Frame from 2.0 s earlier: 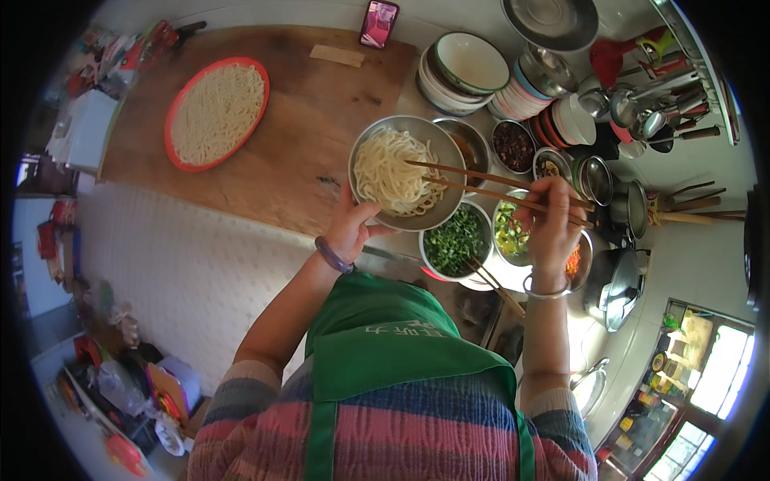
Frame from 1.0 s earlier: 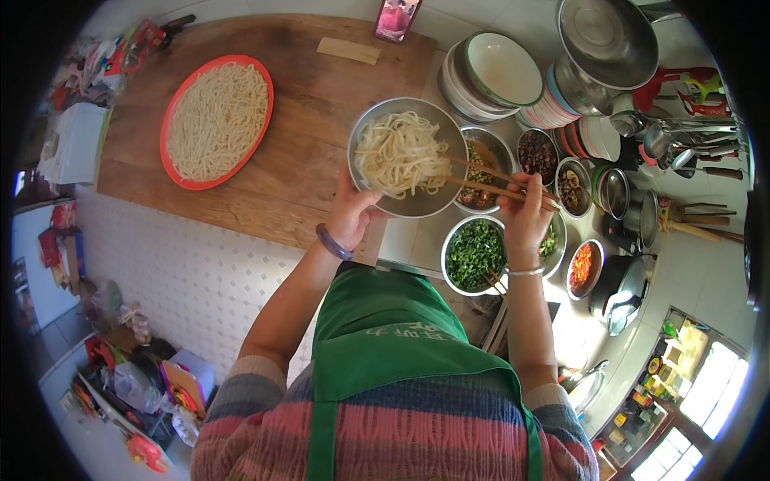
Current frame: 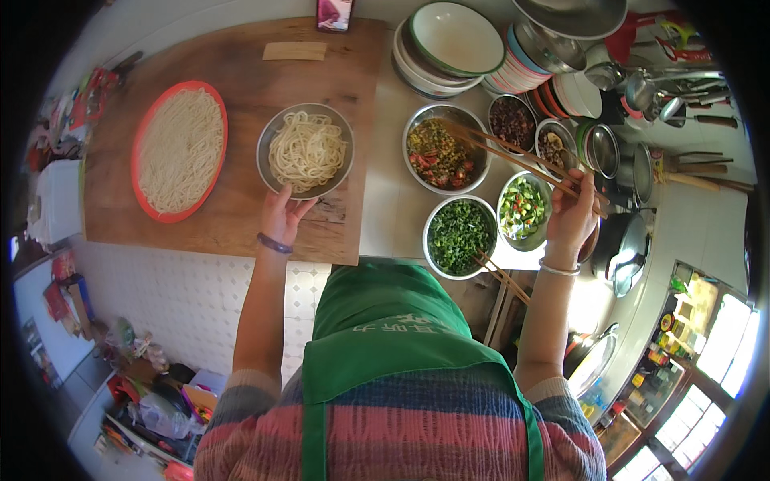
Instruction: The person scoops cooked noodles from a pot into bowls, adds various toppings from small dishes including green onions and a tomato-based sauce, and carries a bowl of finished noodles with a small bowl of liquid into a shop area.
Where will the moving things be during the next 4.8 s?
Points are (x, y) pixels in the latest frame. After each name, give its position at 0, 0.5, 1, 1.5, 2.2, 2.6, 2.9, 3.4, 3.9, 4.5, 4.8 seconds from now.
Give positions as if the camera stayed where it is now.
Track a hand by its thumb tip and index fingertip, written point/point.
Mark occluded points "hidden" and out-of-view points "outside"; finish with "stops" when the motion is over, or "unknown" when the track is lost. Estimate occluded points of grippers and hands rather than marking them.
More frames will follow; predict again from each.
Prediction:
pair of long wooden chopsticks: (523, 166) (550, 215) (509, 217) (371, 221) (301, 219) (301, 215) (277, 227) (294, 217) (273, 206) (342, 198) (382, 182)
steel bowl of green vegetable and tomato sauce: (446, 149) (451, 148) (451, 147) (305, 145) (224, 187) (217, 192) (217, 194) (216, 190) (220, 193) (216, 188) (217, 194)
left hand: (292, 188)/(292, 176) (415, 168)/(413, 164) (397, 171)/(399, 164) (278, 184)/(279, 173) (229, 217)/(227, 206) (223, 219)/(221, 208) (221, 221)/(220, 210) (220, 220)/(217, 208) (219, 222)/(219, 212) (214, 220)/(211, 211) (215, 230)/(214, 221)
right hand: (592, 177)/(574, 174) (603, 236)/(588, 228) (528, 223)/(518, 215) (382, 243)/(376, 230) (320, 249)/(310, 240) (326, 246)/(314, 237) (300, 254)/(285, 243) (311, 244)/(297, 233) (302, 245)/(288, 234) (364, 212)/(357, 204) (407, 173)/(391, 171)

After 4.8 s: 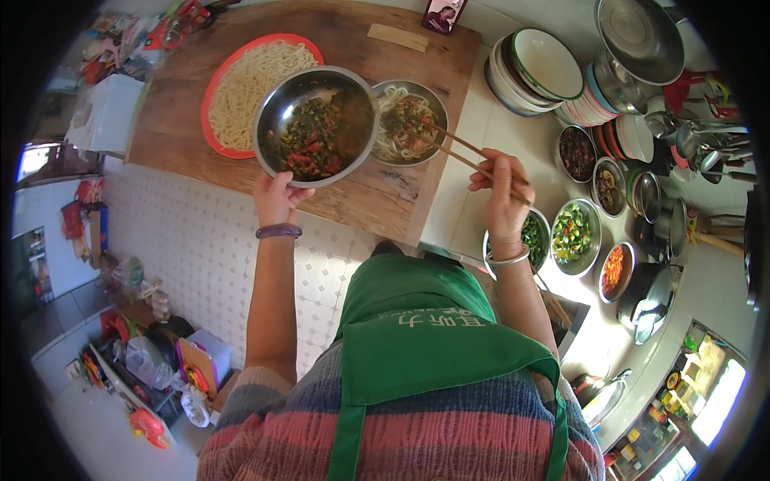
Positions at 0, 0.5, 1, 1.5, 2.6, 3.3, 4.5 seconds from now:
pair of long wooden chopsticks: (479, 160) (435, 146) (487, 133) (480, 84) (493, 106) stops
steel bowl of green vegetable and tomato sauce: (316, 126) (325, 143) (358, 193) (461, 209) (490, 149) stops
small empty steel bowl: (647, 197) (647, 197) (647, 197) (647, 197) (647, 197) (649, 195) (657, 247)
left hand: (289, 170)/(289, 163) (292, 188)/(294, 179) (318, 237)/(322, 227) (422, 236)/(427, 227) (436, 207)/(434, 203) (551, 184)/(554, 184) (630, 165)/(627, 159)
right hand: (501, 159)/(486, 154) (492, 149)/(477, 150) (516, 118)/(499, 125) (498, 58)/(487, 72) (637, 210)/(633, 209) (643, 218)/(639, 218) (650, 268)/(645, 269)

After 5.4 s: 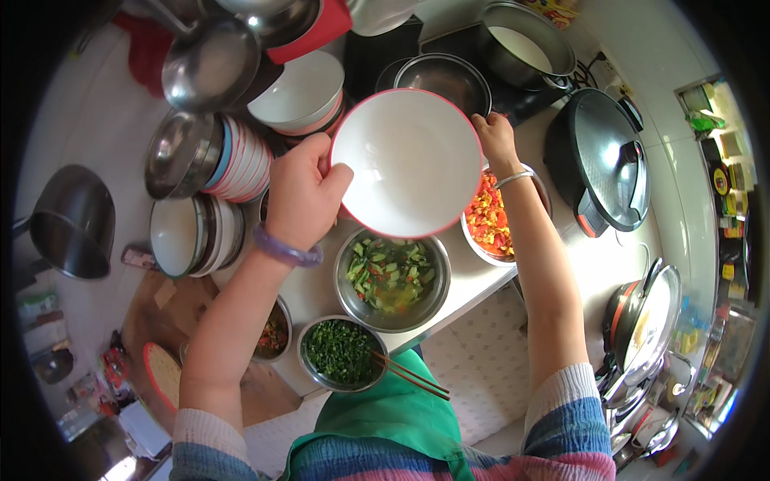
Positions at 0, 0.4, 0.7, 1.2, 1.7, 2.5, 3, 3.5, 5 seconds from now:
small empty steel bowl: (442, 87) (422, 93) stops
white bowl with red rim: (405, 162) (362, 231) (380, 337) (564, 442) (658, 437) (683, 352) (658, 325) (650, 318) (683, 366)
metal skimmer ladle: hidden hidden hidden (626, 443) (645, 387) (660, 359) (642, 359) (634, 359) (616, 341)
left hand: (337, 167)/(326, 175) (285, 251)/(270, 263) (302, 347)/(296, 356) outside (604, 400)/(618, 377) (625, 381)/(624, 376) (616, 382)/(615, 380) (615, 381)/(614, 381) (606, 416)/(620, 407)
right hand: (476, 113)/(475, 128) (476, 115)/(470, 120) (439, 338)/(426, 329) (563, 463)/(559, 456) (645, 438)/(649, 425) (683, 371)/(678, 370) (669, 331)/(664, 332) (661, 324)/(658, 324) (683, 382)/(677, 382)

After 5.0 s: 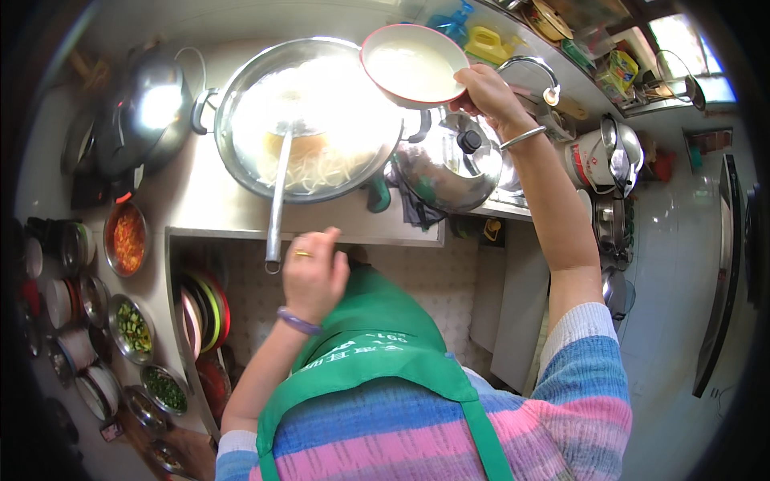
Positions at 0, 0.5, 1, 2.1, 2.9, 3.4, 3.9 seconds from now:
white bowl with red rim: (415, 65) (443, 57) (459, 53) (426, 90) (416, 176) (438, 140) (323, 206)
steel pot lid with black knob: (448, 160) (449, 155) (476, 148) (482, 157) stops
green and grey cloth: (403, 202) (403, 202) (403, 202) (425, 176) (414, 206) (413, 196) (415, 198)
left hand: (338, 256)/(335, 230) (469, 163)/(471, 138) (503, 140)/(500, 132) (408, 196)/(405, 164) (357, 204)/(357, 171) (409, 200)/(398, 193) (340, 356)/(337, 351)
right hand: (457, 73)/(448, 86) (472, 57)/(464, 75) (479, 54)/(478, 67) (452, 76)/(448, 89) (440, 137)/(432, 149) (463, 116)/(456, 131) (371, 150)/(368, 162)

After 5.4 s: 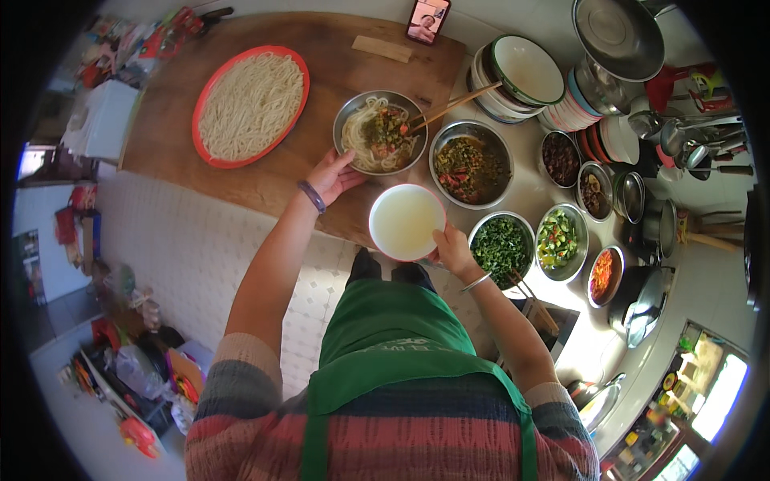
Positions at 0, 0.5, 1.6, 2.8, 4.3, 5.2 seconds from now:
steel bowl of noodles: (380, 132) (381, 122) (606, 252) stops
pair of long wooden chopsticks: (451, 106) (451, 106) (649, 310) (586, 306) (599, 313) (587, 310)
white bowl with red rim: (407, 222) (386, 213) (491, 231) hidden hidden hidden
left hand: (350, 151)/(353, 146) (352, 149)/(363, 137) (573, 241)/(572, 238) stops
right hand: (435, 230)/(429, 225) (411, 226)/(411, 219) (661, 341)/(657, 329) (594, 321)/(589, 312) (608, 329)/(603, 322) (594, 325)/(591, 318)

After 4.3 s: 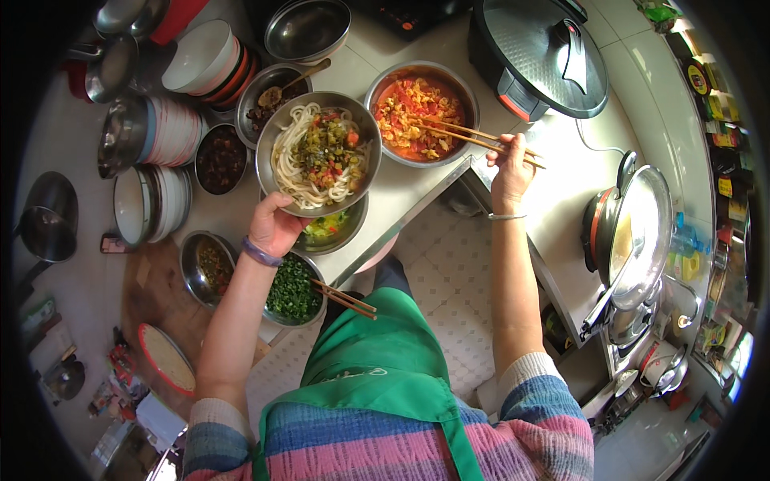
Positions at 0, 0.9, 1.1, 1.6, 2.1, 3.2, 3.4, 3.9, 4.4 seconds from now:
steel bowl of noodles: (319, 154) (324, 147) (325, 146) (337, 136) (329, 141) (316, 137) (314, 135) (311, 134) (335, 131)
pair of long wooden chopsticks: (484, 141) (482, 142) (483, 142) (455, 115) (496, 148) (460, 147) (457, 146) (456, 133) (467, 114)
left hand: (288, 196)/(305, 175) (291, 189)/(308, 169) (292, 185)/(309, 166) (307, 176)/(322, 158) (298, 182)/(314, 161) (289, 177)/(306, 158) (285, 177)/(302, 158) (284, 176)/(299, 156) (305, 173)/(320, 154)
right hand: (524, 138)/(507, 139) (514, 142)/(500, 142) (516, 144)/(502, 144) (534, 129)/(518, 128) (540, 145)/(523, 144) (491, 139)/(474, 140) (488, 140)/(472, 141) (506, 136)/(489, 137) (542, 110)/(515, 108)

